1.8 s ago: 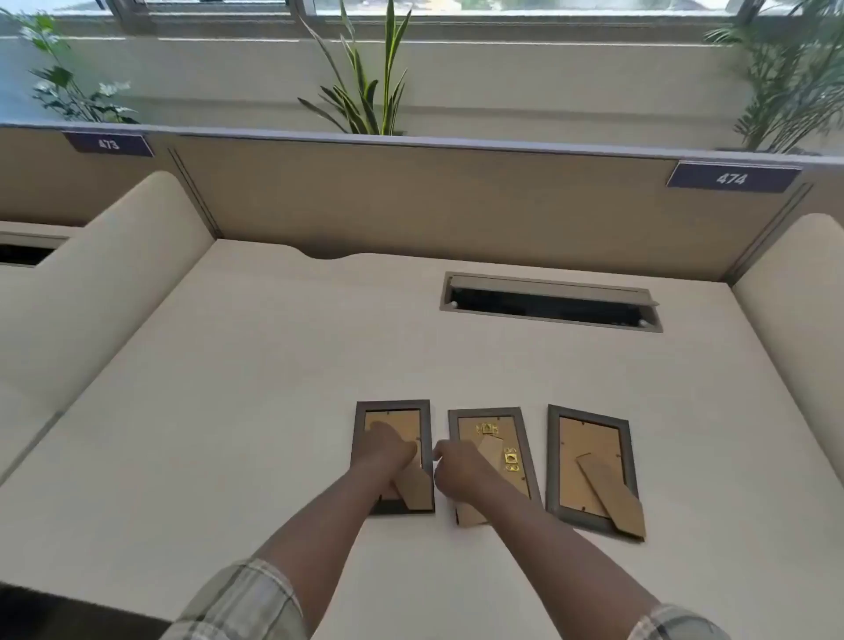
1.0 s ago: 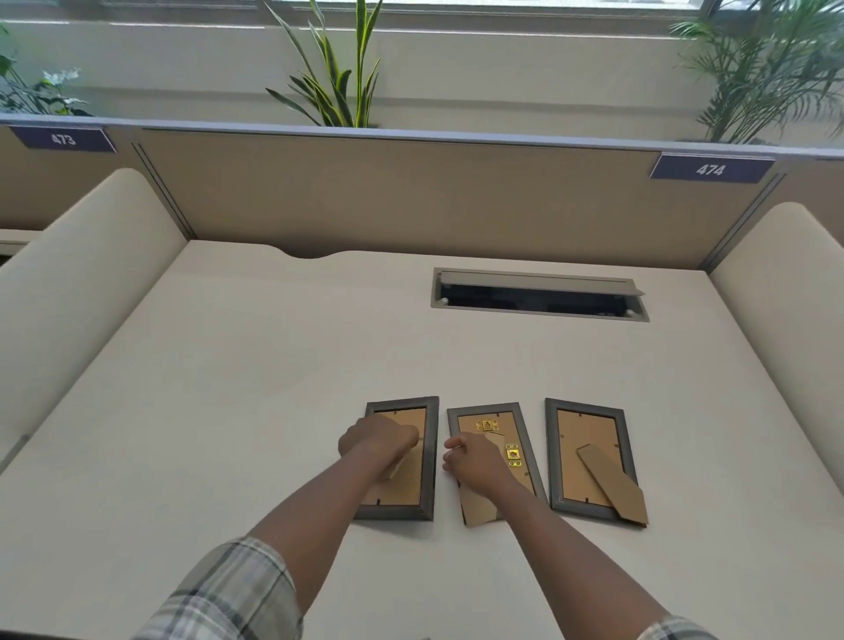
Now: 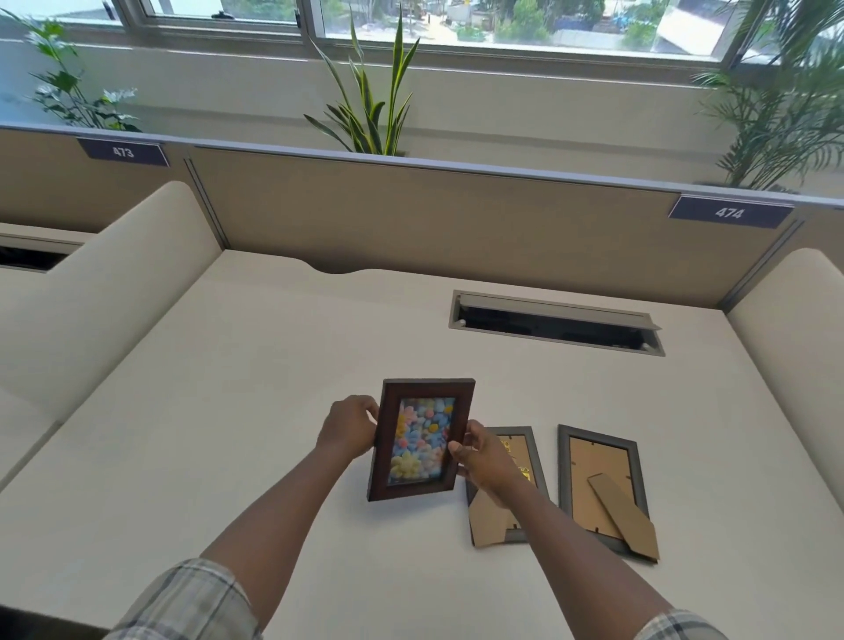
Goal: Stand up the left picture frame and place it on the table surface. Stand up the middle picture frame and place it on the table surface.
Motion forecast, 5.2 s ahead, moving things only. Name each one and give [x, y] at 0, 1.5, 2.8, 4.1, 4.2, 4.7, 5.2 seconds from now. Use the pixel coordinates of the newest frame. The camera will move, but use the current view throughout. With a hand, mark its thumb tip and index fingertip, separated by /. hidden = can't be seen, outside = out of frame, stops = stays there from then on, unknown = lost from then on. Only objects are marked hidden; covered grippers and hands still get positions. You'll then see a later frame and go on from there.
brown picture frame with colorful balls photo: [422, 439] [390, 427] stops
black picture frame with flower pot print: [506, 484] [503, 480] [555, 466] [519, 447] stops
left hand: [370, 430]/[380, 426] [491, 478]/[487, 479] [549, 453]/[543, 446] [452, 428]/[468, 443] [453, 448]/[458, 464] [588, 490]/[596, 499] [629, 485]/[611, 485]
right hand: [450, 443]/[447, 434] [529, 481]/[518, 468] [542, 444]/[524, 451] [555, 448]/[556, 439] [569, 454]/[568, 446] [637, 503]/[626, 476] [643, 497]/[631, 483]

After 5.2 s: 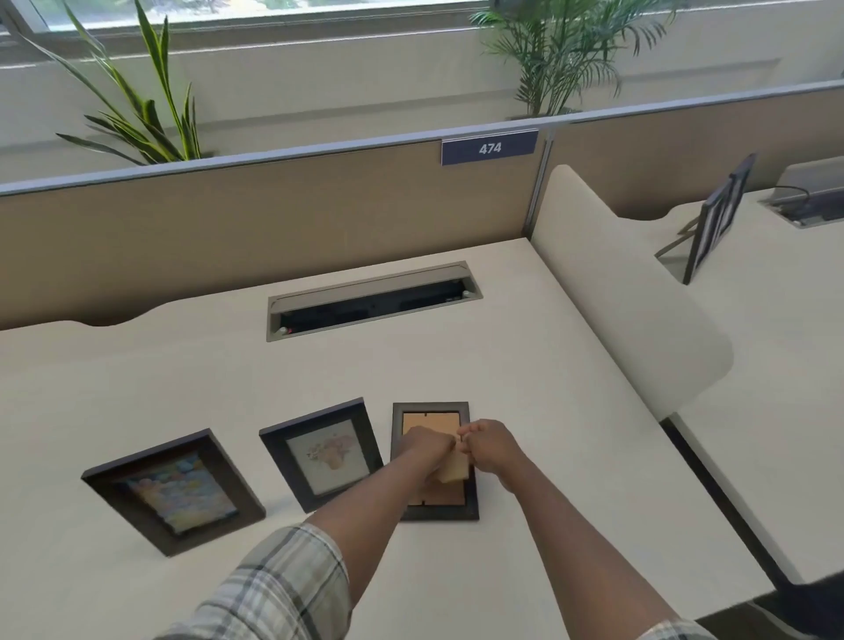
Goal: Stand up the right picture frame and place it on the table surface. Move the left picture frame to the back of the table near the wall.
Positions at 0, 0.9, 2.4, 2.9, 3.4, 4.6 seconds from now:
brown picture frame with colorful balls photo: [177, 492] [177, 492] [177, 492] [177, 492] [177, 492] [130, 458]
black picture frame with birthday print: [434, 461] [484, 449] [463, 423] stops
left hand: [452, 442]/[438, 449] [472, 441]/[477, 451] [407, 398]/[439, 407] [421, 464]/[425, 457] [232, 557]/[251, 560] [120, 485]/[118, 458]
right hand: [467, 448]/[457, 438] [469, 429]/[464, 448] [491, 407]/[497, 401] [505, 445]/[505, 457] [310, 542]/[308, 554] [182, 453]/[183, 434]

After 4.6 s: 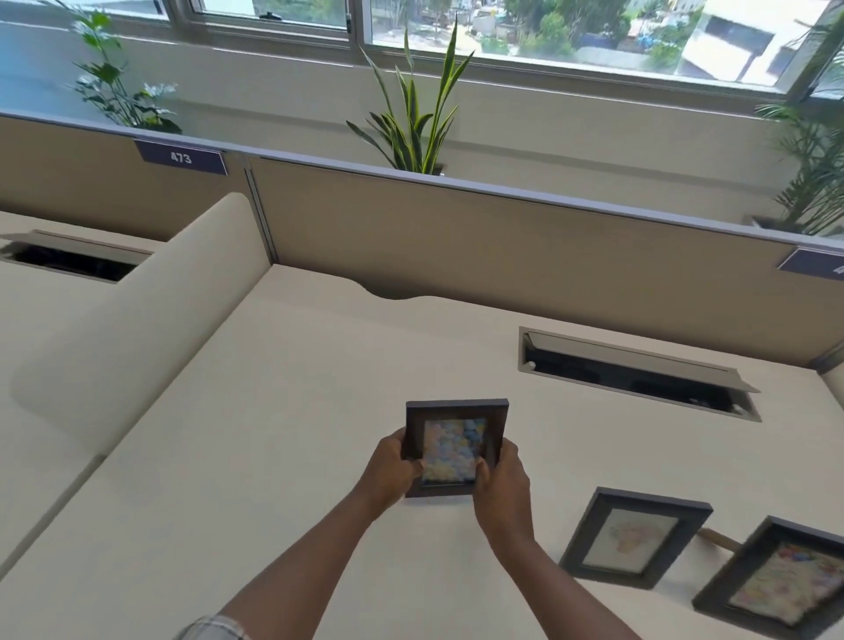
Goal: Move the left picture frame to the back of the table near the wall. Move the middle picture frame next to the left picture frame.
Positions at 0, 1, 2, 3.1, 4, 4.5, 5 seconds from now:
brown picture frame with colorful balls photo: [454, 449] [324, 321] [319, 323] stops
black picture frame with flower pot print: [634, 538] [634, 538] [634, 538] [634, 538] [641, 545] [582, 503] [445, 367]
left hand: [428, 465]/[433, 439] [303, 341]/[306, 321] [302, 341]/[290, 330] [323, 386]/[326, 376] [598, 559]/[604, 518] [539, 508]/[553, 472] [420, 380]/[413, 369]
right hand: [484, 461]/[488, 443] [351, 330]/[354, 321] [345, 331]/[349, 320] [393, 363]/[395, 351] [665, 596]/[681, 580] [603, 500]/[611, 495] [472, 368]/[478, 365]

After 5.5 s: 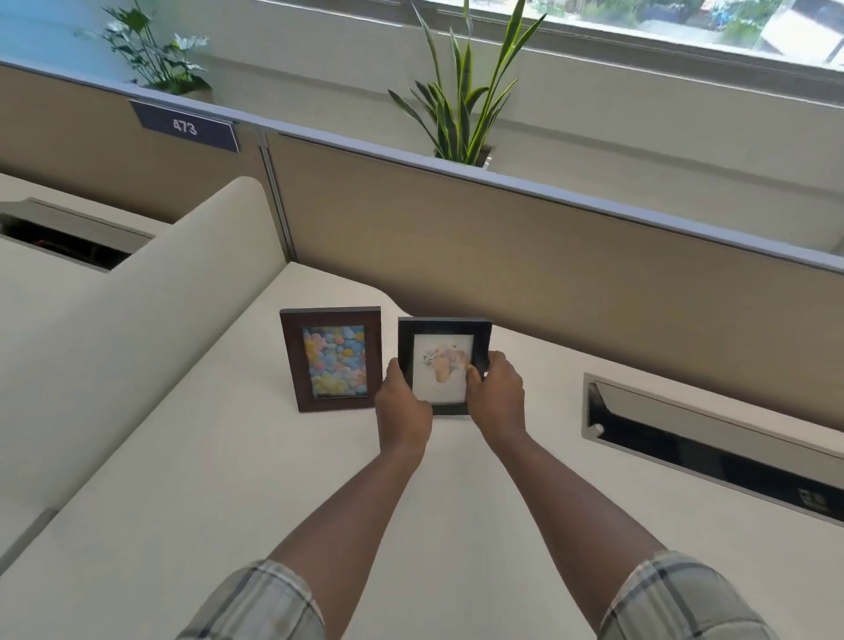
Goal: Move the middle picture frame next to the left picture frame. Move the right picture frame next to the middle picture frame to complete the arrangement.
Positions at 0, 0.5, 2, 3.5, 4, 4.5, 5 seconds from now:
black picture frame with birthday print: outside outside outside [637, 471] [553, 378] [529, 363] [527, 361]
left hand: [416, 404]/[400, 363] [420, 414]/[390, 369] outside [594, 519]/[588, 481] [534, 436]/[523, 388] [521, 423]/[490, 372] [522, 440]/[482, 395]
right hand: [474, 367]/[480, 366] [464, 372]/[472, 365] outside [698, 494]/[706, 494] [592, 383]/[598, 386] [563, 368]/[574, 365] [550, 409]/[564, 387]

